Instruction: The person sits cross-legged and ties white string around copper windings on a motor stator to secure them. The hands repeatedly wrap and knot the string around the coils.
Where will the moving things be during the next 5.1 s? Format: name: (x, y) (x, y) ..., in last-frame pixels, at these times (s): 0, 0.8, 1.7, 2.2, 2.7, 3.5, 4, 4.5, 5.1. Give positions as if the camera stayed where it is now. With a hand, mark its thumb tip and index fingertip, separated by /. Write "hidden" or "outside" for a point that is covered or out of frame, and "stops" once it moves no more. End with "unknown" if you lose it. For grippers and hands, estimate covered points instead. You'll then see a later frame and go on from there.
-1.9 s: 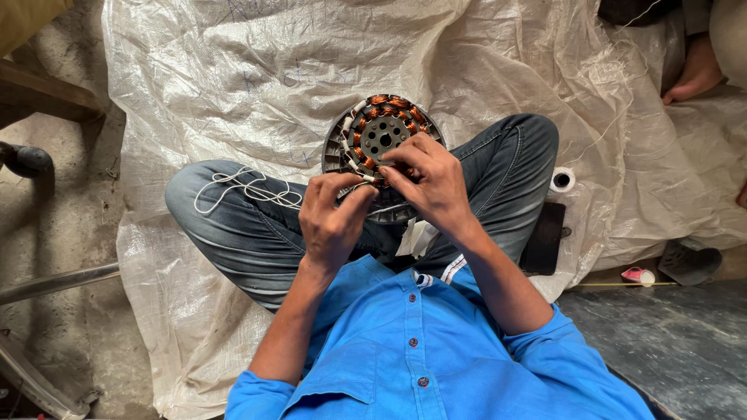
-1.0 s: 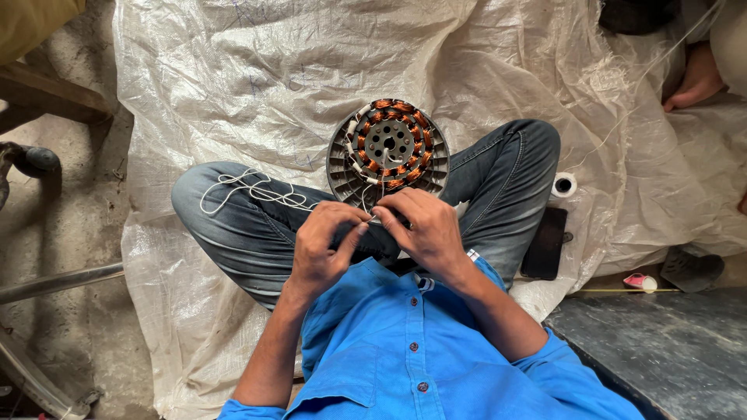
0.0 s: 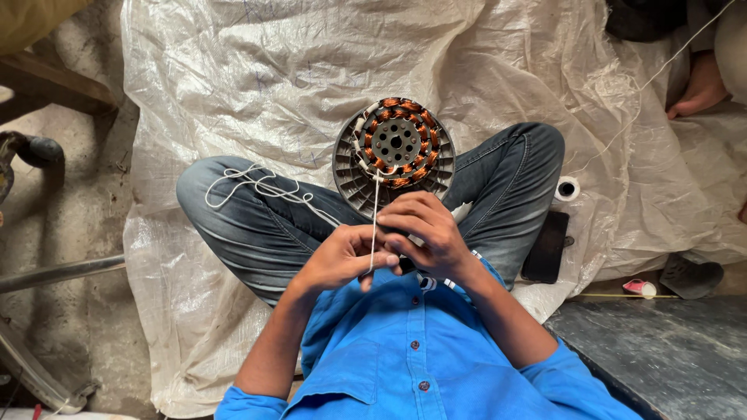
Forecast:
white string: (292, 197) (378, 194) (397, 186) (468, 177) (419, 194) (444, 185) (456, 181) (462, 188) (482, 173)
left hand: (391, 258)/(397, 252) (381, 214)/(388, 215) (383, 213)/(389, 214) (381, 214)/(385, 215) (377, 214)/(385, 213) (370, 210)/(376, 210) (392, 213)/(407, 211) (394, 147)/(396, 123) (397, 194)/(397, 181)
right hand: (386, 239)/(382, 220) (584, 162)/(604, 158) (435, 202)/(450, 179) (625, 146)/(643, 153) (438, 202)/(449, 201) (493, 180)/(501, 183) (406, 220)/(405, 206) (410, 209)/(415, 202) (408, 170)/(412, 165)

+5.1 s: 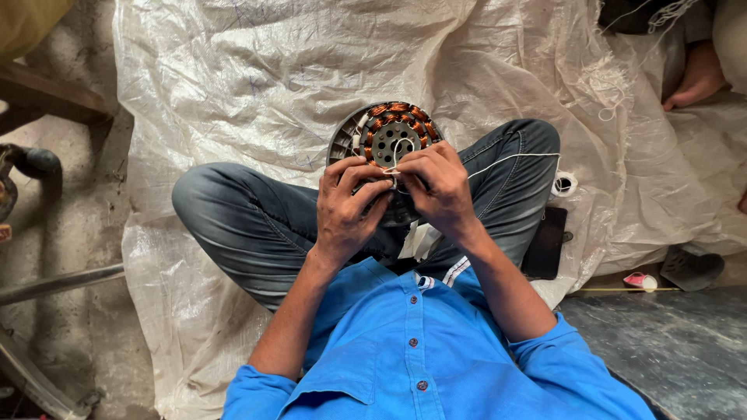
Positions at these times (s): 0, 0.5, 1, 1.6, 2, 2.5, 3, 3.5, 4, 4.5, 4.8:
white string: (473, 174) (484, 168) (476, 172) (453, 180) (449, 191) (444, 192) (488, 166) (482, 167) (433, 202) (440, 202) (490, 263)
left hand: (389, 197)/(388, 184) (389, 196)/(393, 181) (388, 200)/(390, 184) (386, 199)/(391, 185) (382, 199)/(386, 188) (379, 202)/(384, 186) (381, 203)/(384, 190) (389, 195)/(381, 187) (392, 195)/(382, 189) (416, 274)/(414, 266) (404, 267)/(400, 253)
right hand: (399, 172)/(402, 168) (410, 170)/(419, 153) (406, 207)/(413, 200) (404, 222)/(418, 196) (404, 230)/(406, 221) (397, 240)/(396, 234) (418, 181)/(420, 181) (399, 147)/(404, 147) (416, 293)/(415, 283) (444, 323)/(447, 314) (578, 288)/(571, 283)

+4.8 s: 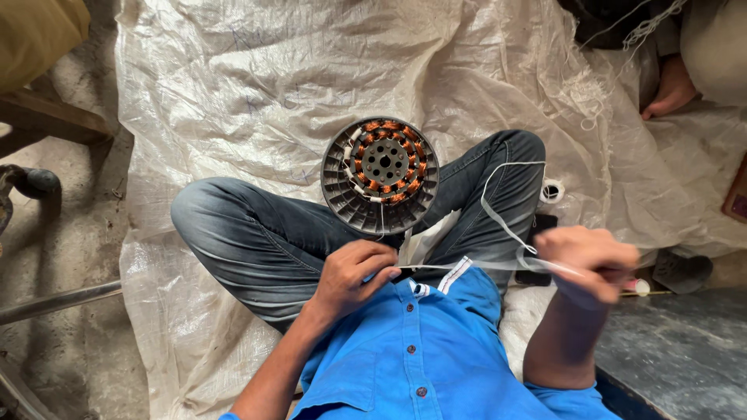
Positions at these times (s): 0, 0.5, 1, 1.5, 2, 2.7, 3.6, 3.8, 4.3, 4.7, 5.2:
white string: (484, 264) (401, 236) (386, 216) (292, 201) (308, 213) (256, 220) (252, 220) (253, 218) (253, 217) (251, 211) (247, 212)
left hand: (401, 271)/(396, 258) (346, 260)/(354, 269) (389, 270)/(384, 228) (234, 217)/(230, 215) (215, 234)/(238, 213) (357, 251)/(358, 252) (401, 264)/(400, 239) (386, 254)/(384, 241) (400, 245)/(389, 239) (387, 226)/(379, 224) (371, 212)/(363, 211)
right hand: (568, 285)/(562, 280) (457, 223)/(460, 215) (391, 264)/(395, 252) (445, 218)/(450, 209) (442, 216)/(446, 207) (428, 227)/(427, 215) (417, 264)/(410, 256) (430, 249)/(422, 243) (404, 248)/(401, 232) (416, 224)/(419, 214) (420, 178)/(422, 174)

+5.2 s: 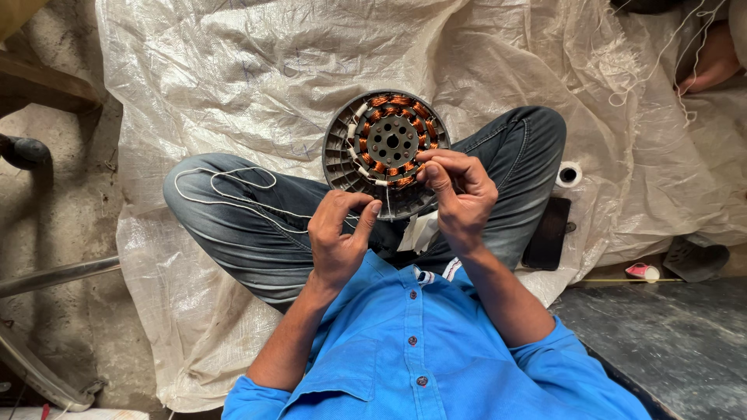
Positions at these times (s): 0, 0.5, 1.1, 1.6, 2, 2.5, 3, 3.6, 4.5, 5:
white string: (245, 201) (243, 201) (242, 201) (243, 204) (245, 202) (244, 203) (263, 204) (271, 205) (363, 247) (388, 247)
left hand: (377, 203)/(369, 202) (379, 204)/(370, 200) (381, 200)/(375, 187) (387, 193)/(385, 186) (382, 198)/(379, 193) (383, 224)/(380, 218) (357, 257)/(350, 256) (364, 232)/(360, 227) (395, 241)/(398, 230) (416, 327)/(429, 308)
right hand: (431, 167)/(433, 164) (423, 173)/(429, 172) (414, 167)/(415, 164) (420, 169)/(422, 164) (416, 165)/(419, 159) (402, 190)/(410, 161) (414, 194)/(414, 171) (409, 266)/(402, 246) (350, 330)/(337, 322) (398, 342)/(395, 344)

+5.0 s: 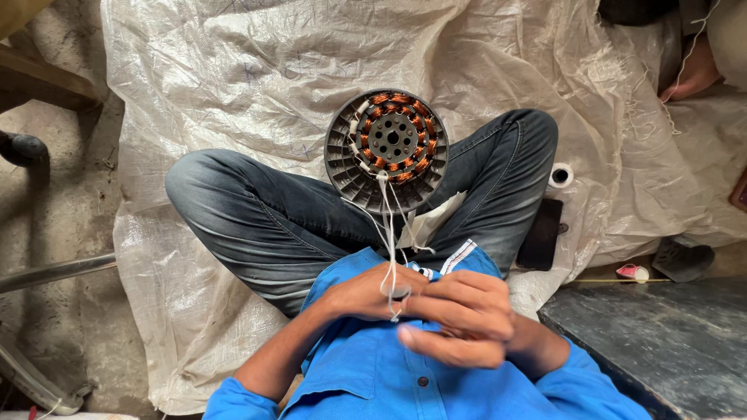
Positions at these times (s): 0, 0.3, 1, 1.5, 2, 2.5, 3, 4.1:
white string: (389, 239) (396, 244) (464, 189) (408, 188) (428, 206) (392, 205) (403, 216) (487, 209)
left hand: (415, 320)/(428, 301) (447, 341)/(460, 335) (368, 214)/(388, 217) (365, 220)/(376, 228) (366, 220)/(381, 212) (385, 273)/(389, 270) (326, 356)/(346, 353) (386, 171)/(392, 164)
right hand: (401, 327)/(398, 326) (412, 228)/(419, 213) outside/(712, 225) (442, 187)/(456, 169) (557, 267)/(543, 257) (424, 203)/(438, 179) (439, 266)/(444, 266) (392, 205)/(394, 195)

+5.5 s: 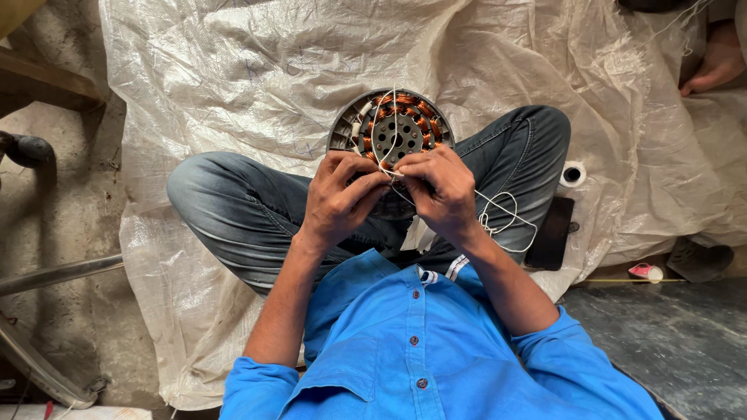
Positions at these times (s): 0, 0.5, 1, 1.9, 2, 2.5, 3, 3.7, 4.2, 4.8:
white string: (490, 213) (491, 213) (489, 231) (485, 246) (485, 246) (474, 285) (488, 248) (487, 247) (437, 266) (438, 275)
right hand: (400, 173)/(405, 172) (399, 167)/(402, 160) (397, 215)/(413, 199) (393, 213)/(402, 201) (395, 220)/(402, 213) (412, 228)/(426, 202) (397, 226)/(401, 222) (399, 250)/(402, 254) (400, 125)/(400, 141) (424, 166)/(426, 174)

